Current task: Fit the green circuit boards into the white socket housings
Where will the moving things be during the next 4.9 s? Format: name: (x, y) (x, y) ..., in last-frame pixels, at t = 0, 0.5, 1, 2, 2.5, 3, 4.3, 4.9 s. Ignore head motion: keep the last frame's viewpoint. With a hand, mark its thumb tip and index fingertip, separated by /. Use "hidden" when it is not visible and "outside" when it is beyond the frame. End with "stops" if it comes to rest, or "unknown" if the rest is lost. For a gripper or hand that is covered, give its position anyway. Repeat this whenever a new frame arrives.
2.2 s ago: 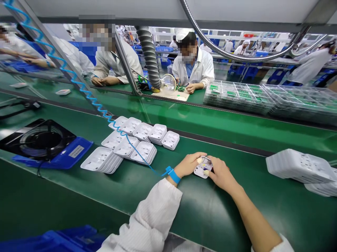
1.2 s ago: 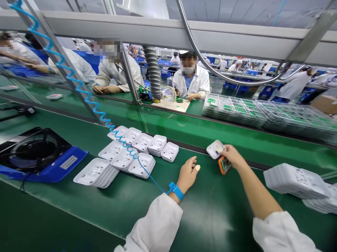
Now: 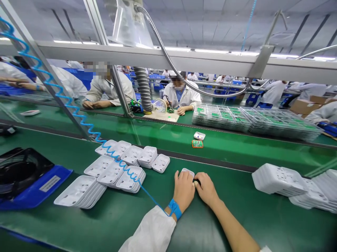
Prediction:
left hand: (191, 183)/(194, 179) (205, 196)/(211, 186) stops

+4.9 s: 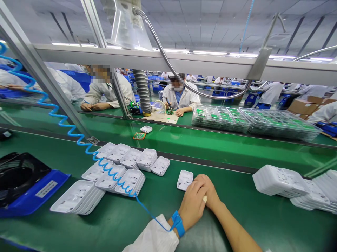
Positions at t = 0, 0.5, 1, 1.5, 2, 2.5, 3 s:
left hand: (205, 199)/(212, 189) (204, 199)/(211, 188) (204, 199)/(211, 188) (209, 200)/(214, 190) outside (226, 223)/(226, 231) (232, 239)/(224, 232)
right hand: (195, 183)/(194, 184) (195, 184)/(194, 185) (195, 184)/(194, 185) (198, 179)/(194, 176) (204, 170)/(201, 166) (204, 169)/(201, 166) (204, 165)/(203, 163)

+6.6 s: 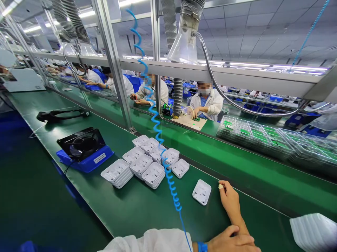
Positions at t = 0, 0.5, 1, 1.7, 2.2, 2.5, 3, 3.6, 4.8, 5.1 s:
small stack of white socket housings: hidden hidden hidden outside outside outside outside outside outside (258, 167)
right hand: (221, 186)/(219, 183) (221, 186)/(219, 183) (222, 185)/(219, 183) (223, 185)/(219, 181) (223, 184)/(219, 180) (223, 185)/(220, 180) (225, 185)/(221, 180) (226, 185)/(223, 182) (231, 182)/(229, 178) (259, 170)/(275, 171)

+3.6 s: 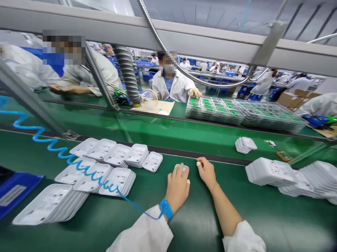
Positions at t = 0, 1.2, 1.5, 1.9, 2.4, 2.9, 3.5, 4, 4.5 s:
small stack of white socket housings: (245, 145) (245, 145) (223, 141) (215, 139) (206, 137) (185, 187) (178, 193) (163, 173) (148, 158)
left hand: (185, 181)/(189, 169) (202, 202)/(205, 189) (202, 200)/(203, 189) (202, 197)/(202, 188) (200, 192)/(201, 180) (181, 182)/(185, 172) (174, 193)/(173, 183) (159, 180)/(149, 170) (134, 165)/(137, 156)
right hand: (199, 162)/(196, 160) (202, 158)/(201, 155) (222, 140)/(233, 137) (211, 138)/(222, 135) (204, 145)/(210, 136) (190, 196)/(189, 176) (184, 191)/(185, 174) (163, 170)/(163, 160) (148, 154)/(148, 148)

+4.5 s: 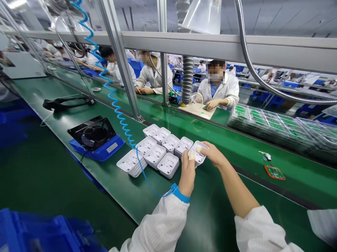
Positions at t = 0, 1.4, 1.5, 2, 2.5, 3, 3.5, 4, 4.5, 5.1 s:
green circuit board in orange frame: (274, 172) (245, 180) (244, 181) (233, 229) (229, 224) (230, 230) (225, 234) (223, 219) (232, 220) (243, 225)
white socket housing: hidden (197, 149) (197, 149) (197, 149) (197, 149) (197, 149) (197, 149) (198, 149) (209, 164) (229, 201)
left hand: (190, 155)/(189, 148) (218, 185)/(210, 192) (218, 185)/(210, 192) (224, 197)/(223, 196) (231, 203)/(234, 202) (236, 210)/(238, 209) (230, 208)/(234, 210) (198, 151)/(198, 149) (206, 157)/(208, 155) (228, 198)/(233, 186)

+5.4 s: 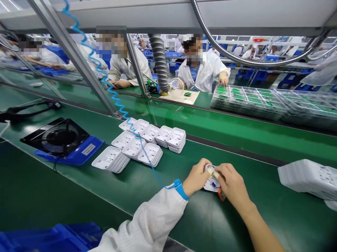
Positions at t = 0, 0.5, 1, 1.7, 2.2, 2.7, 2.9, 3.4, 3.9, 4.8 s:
green circuit board in orange frame: (222, 194) hidden hidden hidden (231, 180) (225, 169) (226, 162) (230, 149) (233, 138) (223, 125)
white socket housing: (212, 178) (208, 174) (212, 176) (212, 175) (210, 175) (210, 172) (210, 175) (211, 175) (237, 128) (231, 119)
white socket housing: (177, 137) (177, 137) (177, 137) (177, 137) (177, 137) (177, 137) (177, 137) (177, 137) (177, 137) (203, 154)
left hand: (209, 171)/(213, 167) (205, 167)/(208, 164) (208, 167)/(211, 163) (209, 167)/(211, 163) (207, 170)/(210, 165) (205, 167)/(208, 160) (206, 169)/(210, 162) (207, 168)/(214, 163) (206, 166)/(209, 159) (205, 164)/(207, 161)
right hand: (220, 173)/(215, 170) (213, 175)/(212, 172) (214, 175)/(213, 176) (214, 173)/(213, 175) (211, 174)/(210, 178) (216, 178)/(214, 176) (215, 178)/(215, 178) (214, 179)/(213, 173) (237, 136)/(244, 132) (216, 168)/(213, 163)

